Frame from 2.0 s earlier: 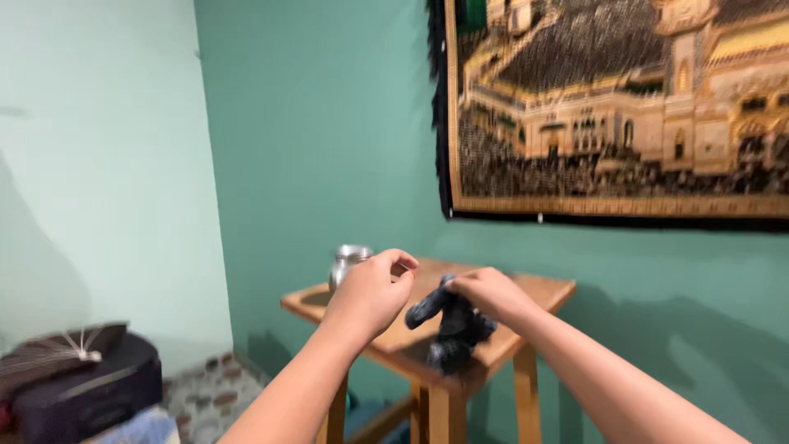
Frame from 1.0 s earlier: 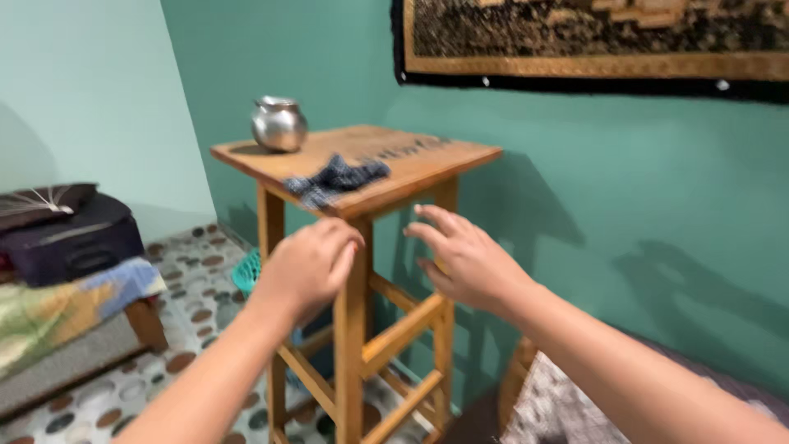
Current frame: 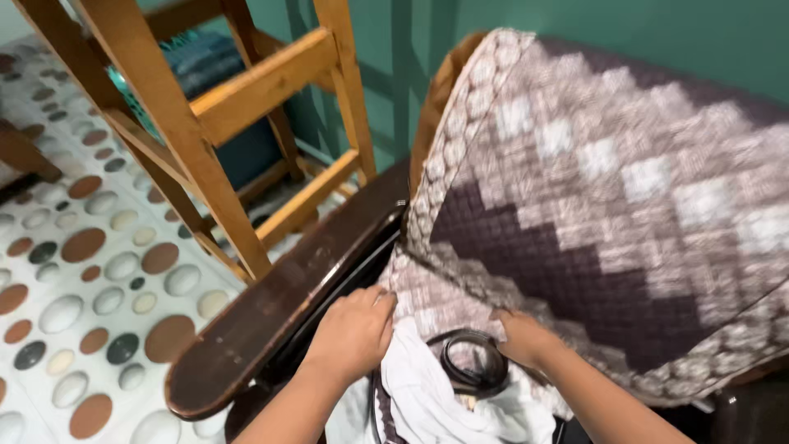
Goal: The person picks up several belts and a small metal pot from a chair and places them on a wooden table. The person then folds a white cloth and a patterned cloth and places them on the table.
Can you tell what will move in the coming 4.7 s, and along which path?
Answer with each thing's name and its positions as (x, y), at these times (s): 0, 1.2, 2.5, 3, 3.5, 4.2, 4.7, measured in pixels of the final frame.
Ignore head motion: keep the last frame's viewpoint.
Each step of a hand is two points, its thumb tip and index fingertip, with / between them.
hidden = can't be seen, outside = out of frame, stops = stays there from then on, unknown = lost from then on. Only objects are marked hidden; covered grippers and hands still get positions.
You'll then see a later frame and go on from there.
black leather belt with brown lining: (470, 361) (437, 243) outside hidden hidden outside hidden
left hand: (389, 323)/(389, 303) (378, 209)/(327, 190) (81, 49)/(178, 50) outside unknown
right hand: (499, 346)/(493, 315) (434, 211)/(440, 202) unknown

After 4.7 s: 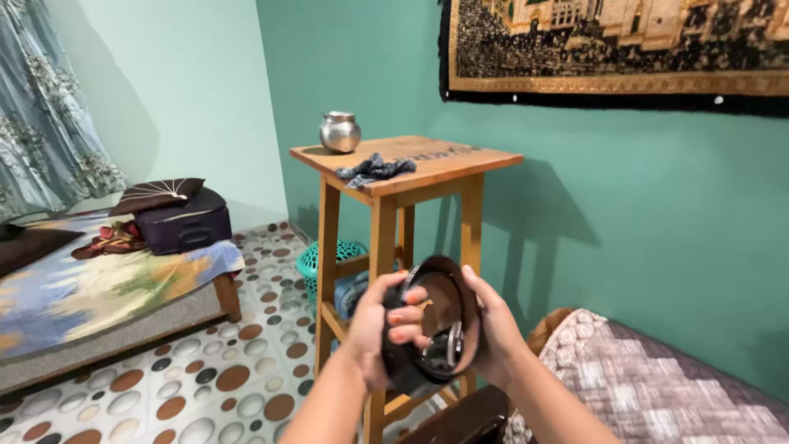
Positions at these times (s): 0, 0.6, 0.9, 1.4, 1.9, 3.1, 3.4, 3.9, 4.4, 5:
black leather belt with brown lining: (432, 324) (321, 252) (285, 221) (328, 201) (366, 120) (455, 169) (444, 164) (435, 156) (438, 163) (426, 150)
left hand: (401, 272)/(404, 298) (305, 218)/(308, 235) (267, 195)/(267, 197) (300, 172)/(306, 172) (344, 86)/(352, 106) (433, 154)/(436, 152) (425, 166)/(423, 161) (423, 165)/(420, 142) (422, 151)/(423, 153) (385, 132)/(387, 135)
right hand: (468, 272)/(431, 284) (341, 206)/(347, 206) (323, 202)/(325, 181) (371, 183)/(371, 184) (388, 121)/(394, 96) (476, 141)/(486, 134) (463, 133)/(462, 144) (436, 143)/(453, 136) (455, 161)/(453, 150) (452, 136)/(465, 132)

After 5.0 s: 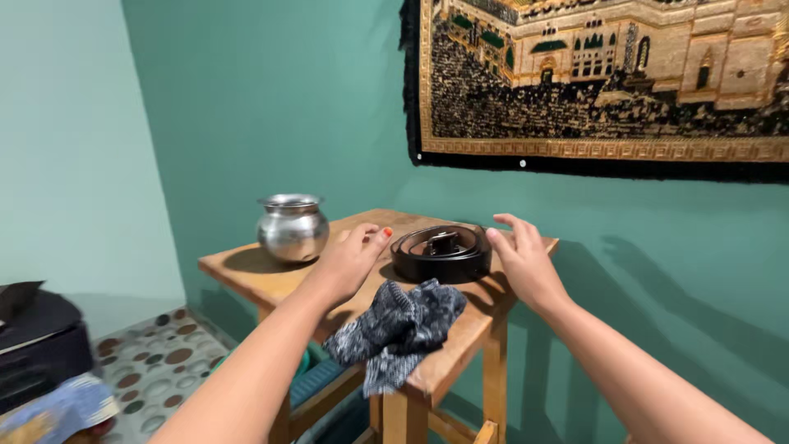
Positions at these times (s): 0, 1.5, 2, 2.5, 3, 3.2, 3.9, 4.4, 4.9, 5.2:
left hand: (383, 234)/(373, 229) outside outside outside outside outside outside outside outside outside
right hand: (492, 233)/(497, 220) outside outside outside outside outside outside outside outside outside

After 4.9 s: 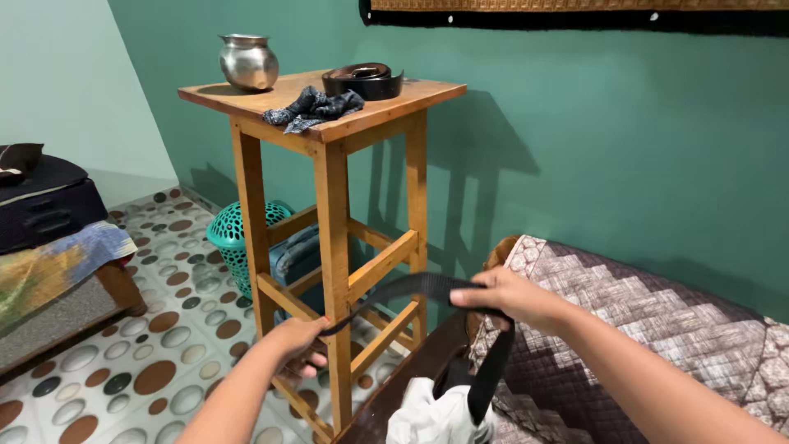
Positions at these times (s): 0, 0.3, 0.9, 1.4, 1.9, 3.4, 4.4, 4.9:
black woven belt: (444, 289) (464, 290) (393, 262) (350, 301) (351, 258) (343, 294) (337, 207) (254, 159)
white cloth: (438, 417) (463, 411) (456, 388) (488, 362) (458, 414) hidden hidden hidden
left hand: (324, 321)/(322, 352) (450, 355)/(445, 314) (445, 271)/(453, 284) (353, 274)/(361, 285) (379, 253)/(387, 263) (320, 243)/(330, 261) (365, 246)/(378, 232) (265, 213)/(270, 192)
right hand: (456, 296)/(474, 313) (441, 250)/(456, 273) (466, 346)/(464, 350) (546, 334)/(550, 334) (449, 400)/(430, 349) (367, 306)/(371, 297) (361, 129)/(342, 126) (283, 117)/(269, 110)

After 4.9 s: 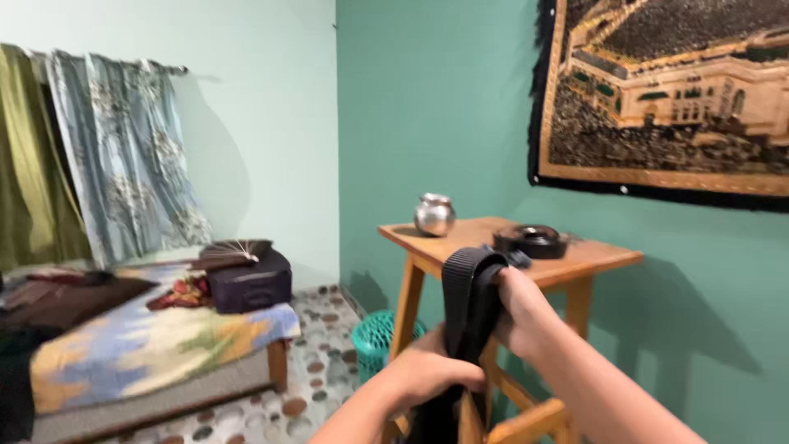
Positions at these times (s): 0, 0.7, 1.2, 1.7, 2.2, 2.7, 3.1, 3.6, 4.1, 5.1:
black woven belt: (469, 314) (322, 208) (434, 172) (502, 194) (527, 233) (500, 228) stops
small steel pot: (434, 215) (434, 215) (434, 215) (434, 215) (434, 215) (434, 215) (439, 216) (452, 214) (482, 213) (487, 210)
left hand: (479, 374)/(474, 346) (326, 229)/(333, 212) (426, 189)/(433, 157) (498, 211)/(503, 199) (522, 240)/(518, 230) (489, 203)/(493, 195) (436, 213)/(434, 223) (451, 209)/(453, 213) (486, 206)/(488, 210) (486, 197)/(491, 213)
right hand: (488, 274)/(475, 265) (321, 233)/(336, 182) (458, 188)/(468, 179) (529, 186)/(528, 181) (564, 236)/(544, 234) (536, 218)/(523, 205) (470, 212)/(468, 220) (482, 204)/(479, 210) (517, 204)/(515, 209) (529, 218)/(530, 218)

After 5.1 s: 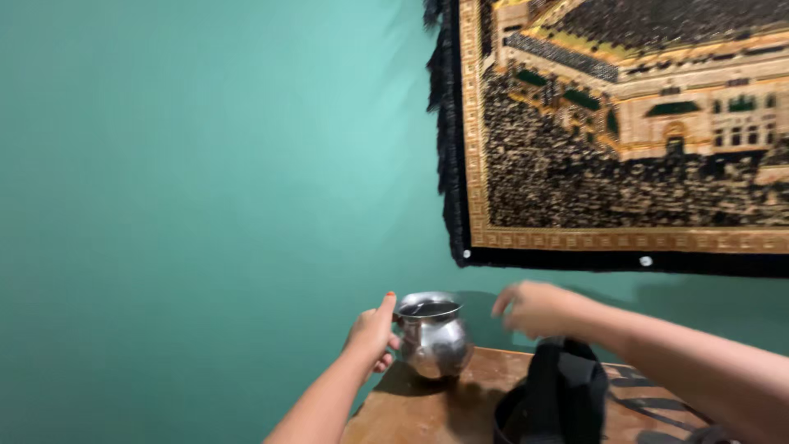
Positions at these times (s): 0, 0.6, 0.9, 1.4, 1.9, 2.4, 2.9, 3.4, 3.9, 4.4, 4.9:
black leather belt with brown lining: outside outside outside (737, 416) (726, 402) (738, 409) (744, 429) (766, 428) (751, 410) outside (770, 416)
small steel pot: (433, 337) (430, 331) (435, 330) (444, 331) (452, 335) stops
left hand: (389, 296)/(395, 319) (397, 305)/(401, 313) (401, 301)/(401, 307) (408, 301)/(404, 307) (414, 303)/(413, 311) (403, 282)/(381, 296) (686, 394)/(676, 337) outside/(686, 393) (712, 428)/(692, 388) (727, 432)/(694, 375) (628, 353)/(599, 329)
right hand: (496, 329)/(486, 324) (557, 409)/(524, 366) (705, 401)/(643, 377) (680, 351)/(654, 361) (663, 352)/(633, 344) (650, 361)/(638, 351) (639, 376)/(630, 350) (753, 354)/(734, 346) outside (717, 351)/(660, 329) (662, 335)/(643, 290)

